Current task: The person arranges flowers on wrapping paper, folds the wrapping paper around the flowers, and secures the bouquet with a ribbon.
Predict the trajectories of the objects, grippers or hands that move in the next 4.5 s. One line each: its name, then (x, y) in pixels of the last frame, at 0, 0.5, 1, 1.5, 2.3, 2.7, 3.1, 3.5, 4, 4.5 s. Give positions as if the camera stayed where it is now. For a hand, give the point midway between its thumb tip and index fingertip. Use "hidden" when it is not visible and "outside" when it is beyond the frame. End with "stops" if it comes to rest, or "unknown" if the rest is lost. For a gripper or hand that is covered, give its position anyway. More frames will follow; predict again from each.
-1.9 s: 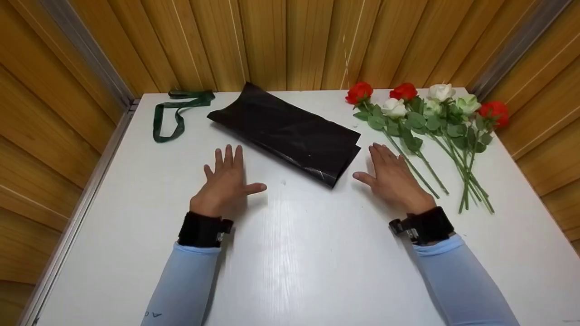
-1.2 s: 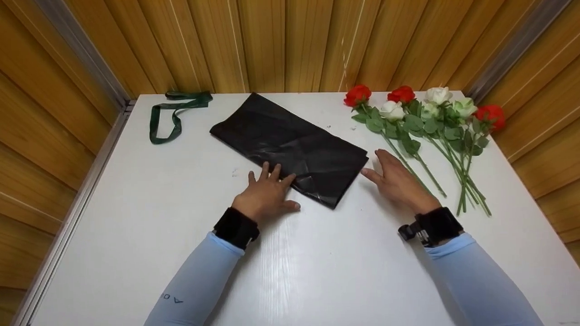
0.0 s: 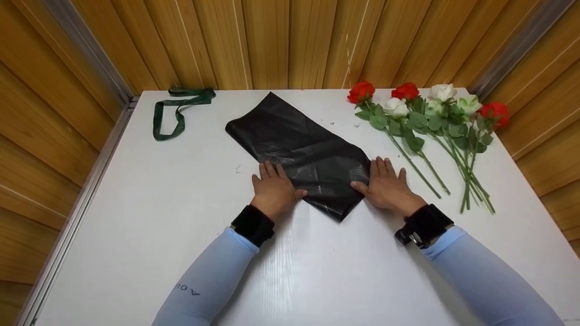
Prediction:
black wrapping paper: (301, 156) (303, 155) (324, 153) (305, 164) (292, 185) (296, 184) (304, 172) stops
right hand: (370, 173) (365, 174) (351, 171) (284, 212) (354, 198) (364, 195) (371, 178) (375, 178) unknown

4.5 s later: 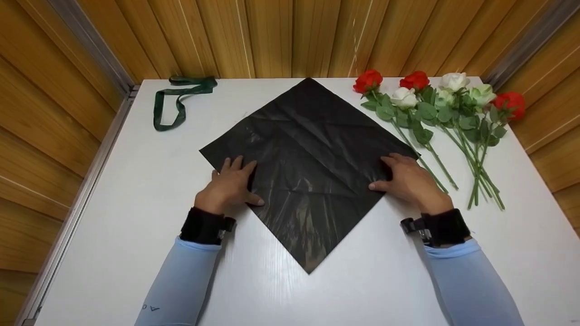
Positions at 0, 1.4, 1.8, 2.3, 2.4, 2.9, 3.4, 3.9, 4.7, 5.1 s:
red rose: (396, 125) (396, 125) (396, 126) (396, 125) (395, 123) (344, 87) (299, 96) (285, 114) (290, 125) (293, 125)
right hand: (382, 173) (410, 150) (430, 161) (431, 166) (430, 164) (357, 150) (310, 162) (340, 160) (347, 165) (348, 165)

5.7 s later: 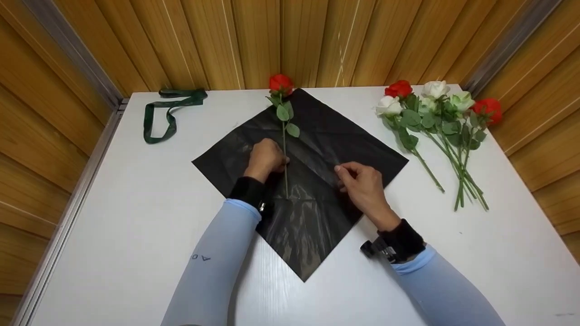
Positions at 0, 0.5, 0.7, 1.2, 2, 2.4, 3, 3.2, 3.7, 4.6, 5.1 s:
red rose: (428, 135) (428, 135) (428, 135) (428, 135) (429, 135) (429, 136) (427, 139) (426, 143) (425, 146) (441, 101) (359, 103)
red rose: (469, 149) (469, 149) (469, 149) (469, 149) (469, 149) (469, 149) (471, 148) (474, 152) (476, 160) (472, 166) (472, 166)
left hand: (291, 165) (291, 162) (286, 158) (292, 184) (297, 195) (297, 196) (297, 197) (297, 197) (298, 198) (298, 188) (327, 164)
right hand: (340, 171) (350, 169) (373, 162) (451, 157) (457, 170) (457, 171) (459, 169) (459, 169) (450, 174) (434, 139) (352, 144)

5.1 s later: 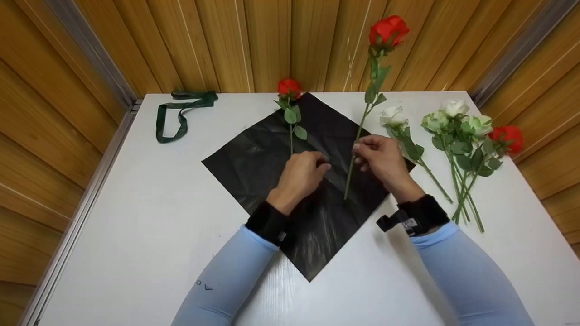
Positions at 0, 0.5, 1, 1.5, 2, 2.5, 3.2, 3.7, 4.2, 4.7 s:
red rose: (367, 107) (330, 111) (310, 135) stops
left hand: (334, 167) (329, 164) (310, 166) (309, 162) (312, 160) (306, 162) (292, 185) (291, 193) stops
right hand: (360, 148) (331, 152) (340, 163) (339, 168) (341, 170) (354, 170) (405, 175) (438, 181) (462, 188) (467, 193)

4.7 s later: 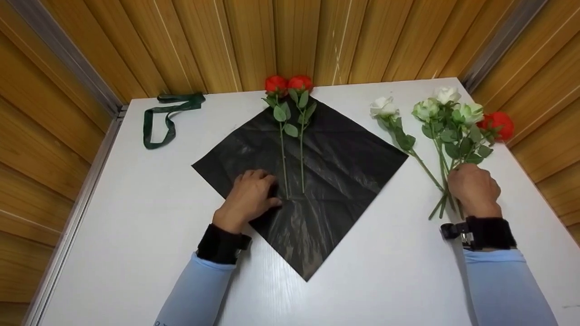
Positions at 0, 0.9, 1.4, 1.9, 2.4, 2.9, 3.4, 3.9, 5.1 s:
red rose: (467, 161) (464, 152) (448, 143) (390, 120) (331, 126) (322, 129) stops
right hand: (461, 181) (466, 184) (453, 175) (398, 145) (339, 144) (330, 148) (325, 147) (327, 145) (417, 154)

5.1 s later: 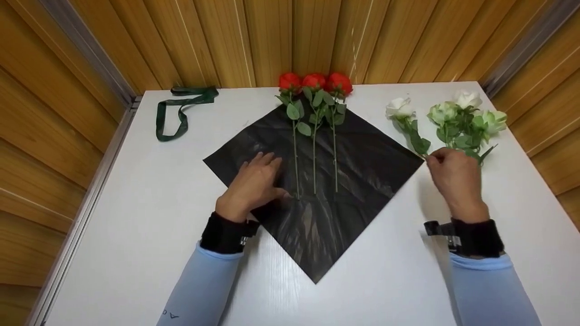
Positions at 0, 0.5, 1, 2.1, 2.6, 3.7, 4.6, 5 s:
white rose: (421, 148) (421, 148) (421, 146) (329, 122) (310, 120) (303, 131) stops
right hand: (434, 160) (448, 177) (447, 181) (339, 170) (326, 166) (343, 176) (374, 171) (410, 169)

